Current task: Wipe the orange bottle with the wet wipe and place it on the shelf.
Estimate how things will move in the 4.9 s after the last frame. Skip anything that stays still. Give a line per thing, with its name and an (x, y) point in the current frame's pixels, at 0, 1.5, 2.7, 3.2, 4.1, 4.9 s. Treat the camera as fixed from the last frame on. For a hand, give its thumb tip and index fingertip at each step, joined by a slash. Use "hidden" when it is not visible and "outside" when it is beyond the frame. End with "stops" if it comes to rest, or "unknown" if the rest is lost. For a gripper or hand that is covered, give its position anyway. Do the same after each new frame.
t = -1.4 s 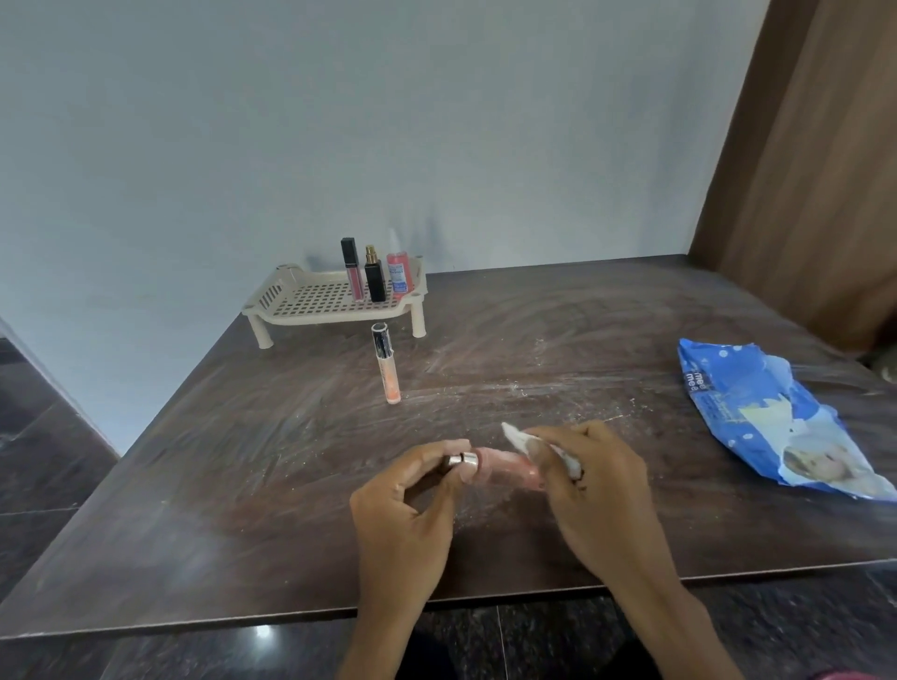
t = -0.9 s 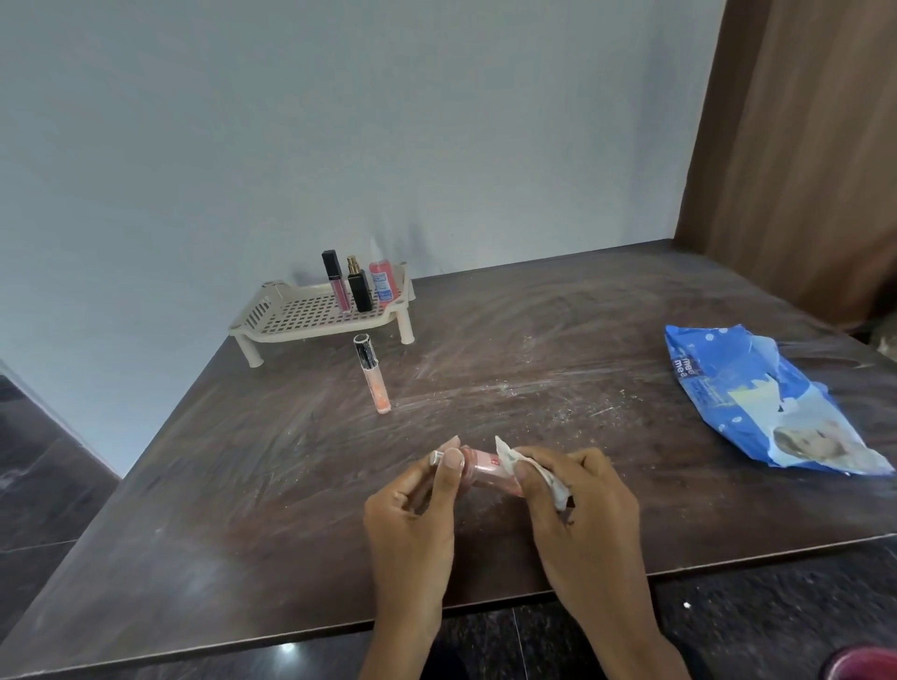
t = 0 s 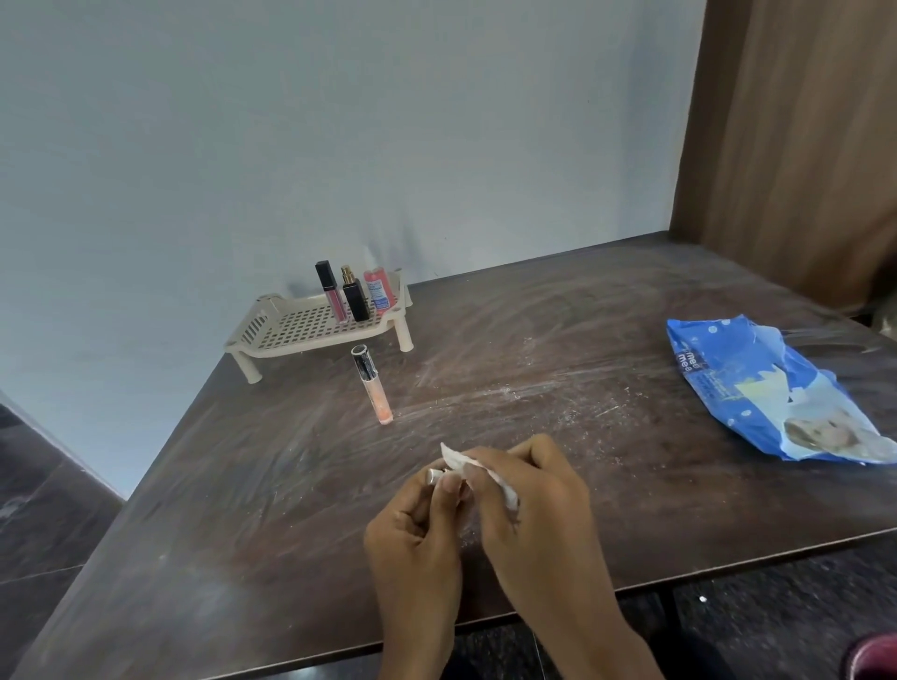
orange spray bottle with silver top: (462, 487) (474, 487) (478, 485) (478, 485) (478, 484) (473, 470)
white wet wipe: (475, 470) (519, 478) (527, 475) (472, 475) (520, 464) (514, 467)
left hand: (457, 472)/(473, 458) (444, 471)/(457, 454) (450, 466)/(458, 437) (447, 467)/(449, 429) (440, 468)/(431, 421) (442, 436)/(449, 423)
right hand: (470, 467)/(453, 461) (511, 475)/(496, 458) (522, 470)/(504, 475) (464, 473)/(450, 443) (517, 463)/(494, 446) (501, 463)/(483, 456)

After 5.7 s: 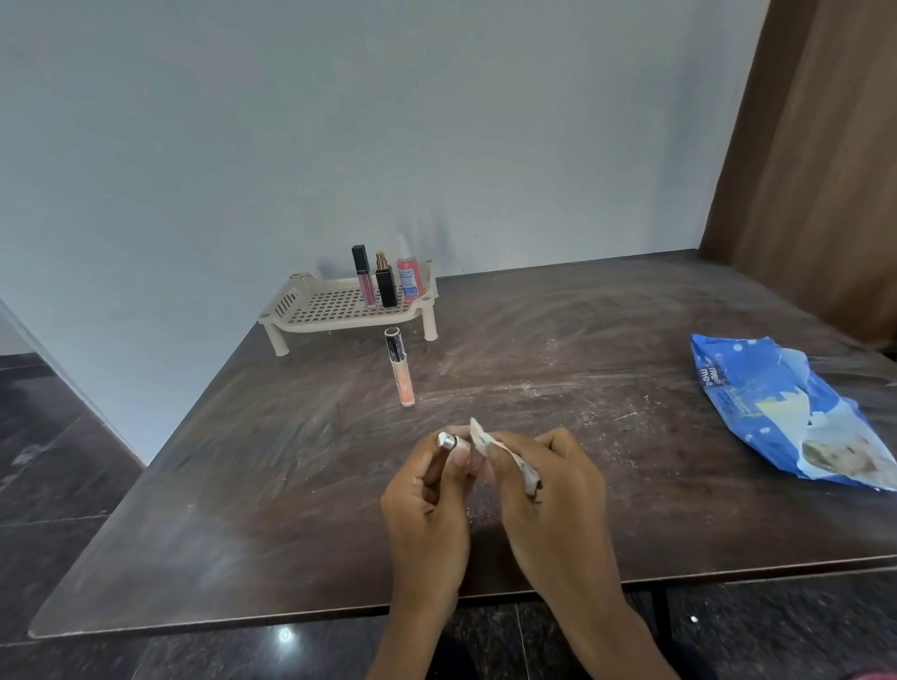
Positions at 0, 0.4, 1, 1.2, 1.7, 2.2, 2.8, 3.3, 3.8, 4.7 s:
orange spray bottle with silver top: (474, 461) (470, 459) (473, 455) (514, 465) (536, 456) (530, 453) (531, 454) (534, 458) (532, 453) (521, 456)
white wet wipe: (502, 451) (494, 444) (499, 439) (549, 461) (561, 433) (553, 433) (548, 432) (552, 439) (552, 425) (539, 439)
left hand: (464, 444)/(485, 440) (462, 444)/(483, 443) (467, 441)/(490, 437) (498, 432)/(514, 412) (538, 447)/(559, 422) (543, 448)/(538, 405) (541, 447)/(547, 417) (541, 450)/(547, 424) (542, 447)/(539, 408) (527, 447)/(527, 423)
right hand: (495, 446)/(479, 430) (481, 434)/(464, 423) (487, 429)/(468, 429) (535, 452)/(513, 463) (554, 435)/(543, 416) (545, 440)/(538, 424) (548, 440)/(537, 419) (549, 442)/(539, 424) (550, 419)/(536, 410) (539, 446)/(533, 426)

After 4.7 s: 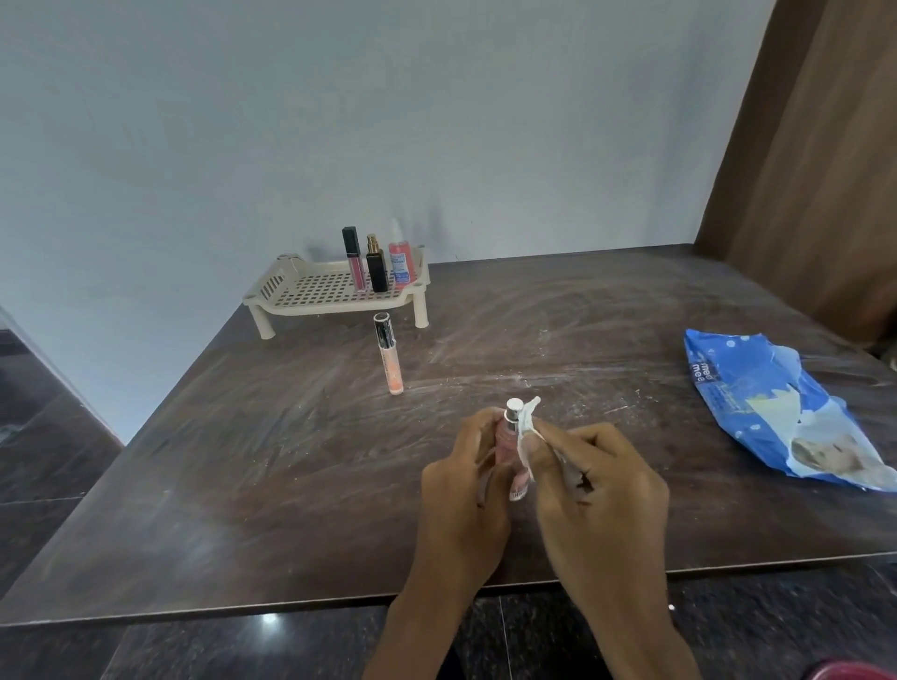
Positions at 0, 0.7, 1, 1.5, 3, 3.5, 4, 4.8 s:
orange spray bottle with silver top: (510, 449) (522, 449) (510, 454) (518, 450) (461, 424) (286, 271) hidden hidden
white wet wipe: (530, 432) (547, 421) (535, 444) (523, 397) (516, 451) (501, 427) hidden hidden
left hand: (517, 439)/(518, 415) (536, 445)/(538, 411) (538, 446)/(526, 413) (538, 450)/(531, 420) (480, 422)/(479, 405) (298, 265)/(290, 252) unknown
right hand: (530, 439)/(524, 418) (543, 416)/(529, 409) (520, 455)/(531, 420) (528, 405)/(513, 400) (520, 447)/(492, 446) (515, 417)/(494, 423) unknown

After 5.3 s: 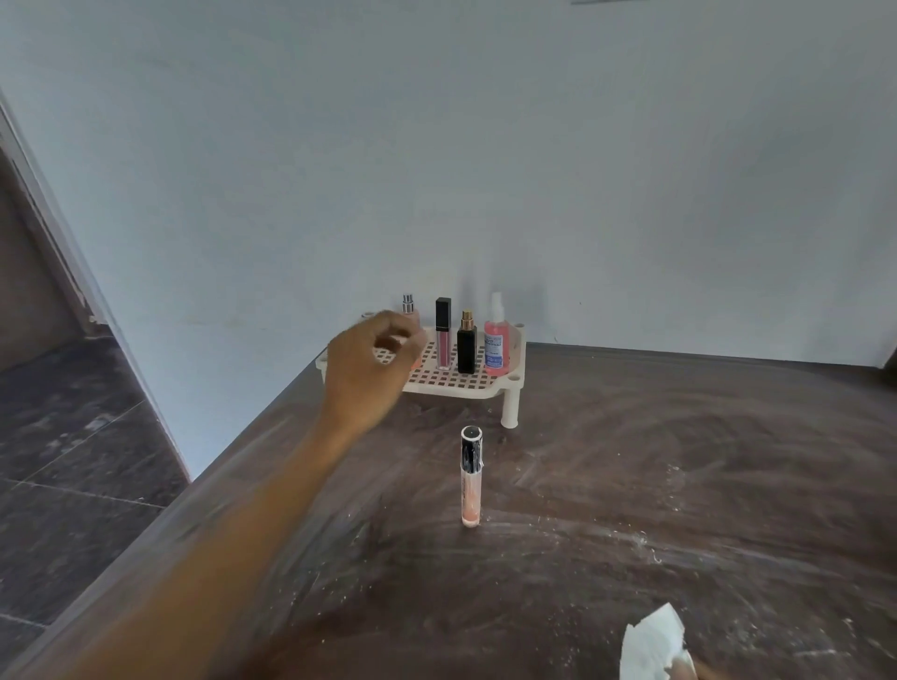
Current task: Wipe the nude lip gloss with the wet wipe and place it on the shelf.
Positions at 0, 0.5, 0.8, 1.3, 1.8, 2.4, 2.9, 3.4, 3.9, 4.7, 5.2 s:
nude lip gloss with black cap: (471, 478) (466, 485) (463, 490) (631, 639) outside outside outside outside outside outside outside

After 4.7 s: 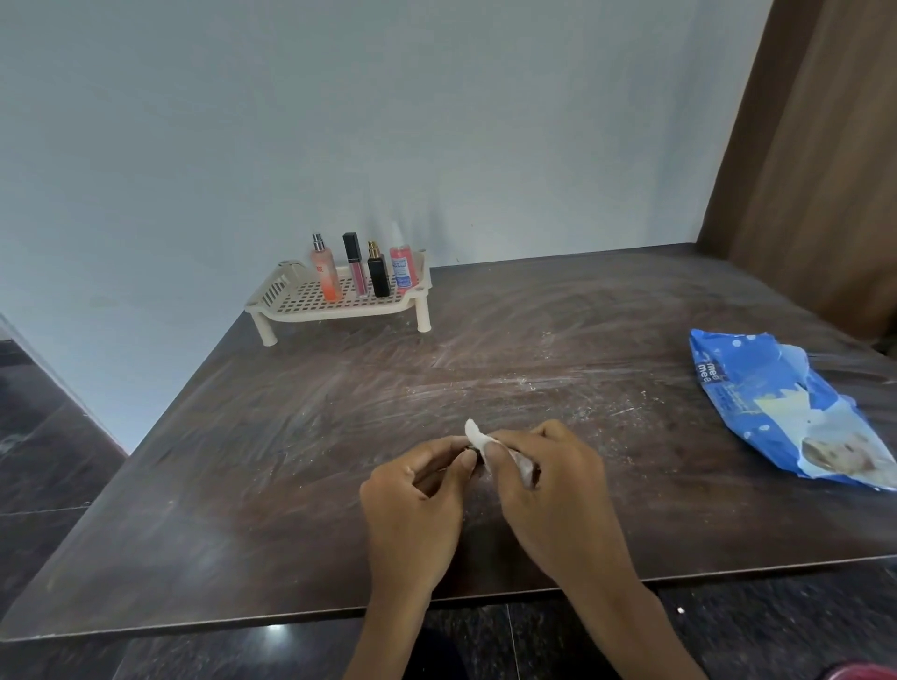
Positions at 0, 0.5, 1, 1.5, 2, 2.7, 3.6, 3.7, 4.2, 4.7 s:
white wet wipe: (488, 444) (531, 441) (480, 439) (478, 436) (517, 435) (533, 443) (460, 438) (486, 439) (529, 441) (470, 428)
nude lip gloss with black cap: (491, 458) (499, 450) (481, 448) (465, 447) (493, 450) (490, 451) (473, 450) (471, 449) (492, 444) hidden
left hand: (472, 455)/(478, 440) (468, 433)/(465, 420) (467, 456)/(470, 443) (469, 455)/(470, 442) (468, 451)/(476, 438) (450, 437)/(451, 427) (449, 453)/(449, 441) (450, 454)/(453, 440) (466, 421)/(450, 406) (458, 433)/(454, 404)
right hand: (491, 440)/(484, 458) (529, 442)/(519, 453) (480, 440)/(470, 453) (476, 429)/(470, 440) (517, 433)/(510, 438) (533, 441)/(527, 448) (463, 438)/(456, 440) (493, 435)/(483, 433) (530, 439)/(519, 445) (469, 421)/(462, 435)

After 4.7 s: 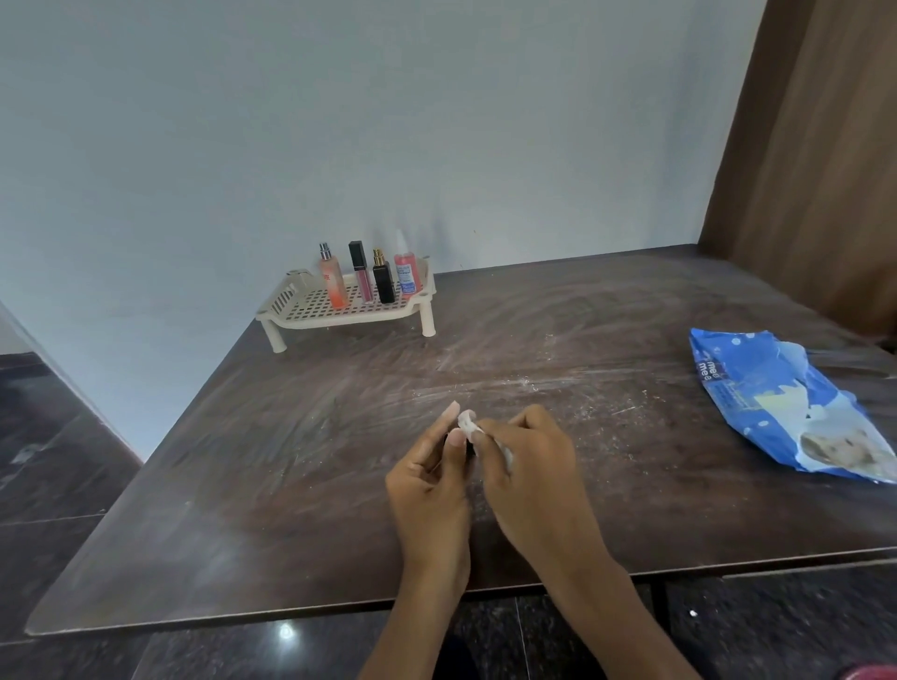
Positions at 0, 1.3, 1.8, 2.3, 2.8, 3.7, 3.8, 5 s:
white wet wipe: (472, 428) (494, 437) (531, 443) (482, 428) (484, 426) (519, 441) (520, 442) (539, 443)
nude lip gloss with black cap: hidden (479, 448) (494, 447) (469, 437) (473, 441) (488, 442) (488, 445) (496, 439)
left hand: (462, 433)/(457, 405) (447, 438)/(438, 405) (470, 433)/(455, 412) (468, 437)/(462, 405) (465, 438)/(463, 411) (459, 432)/(453, 402) (455, 432)/(455, 406) (498, 393)/(504, 382)
right hand: (471, 421)/(465, 436) (495, 432)/(491, 449) (534, 439)/(527, 451) (482, 424)/(473, 434) (486, 421)/(477, 434) (521, 443)/(516, 454) (521, 445)/(515, 454) (548, 432)/(527, 444)

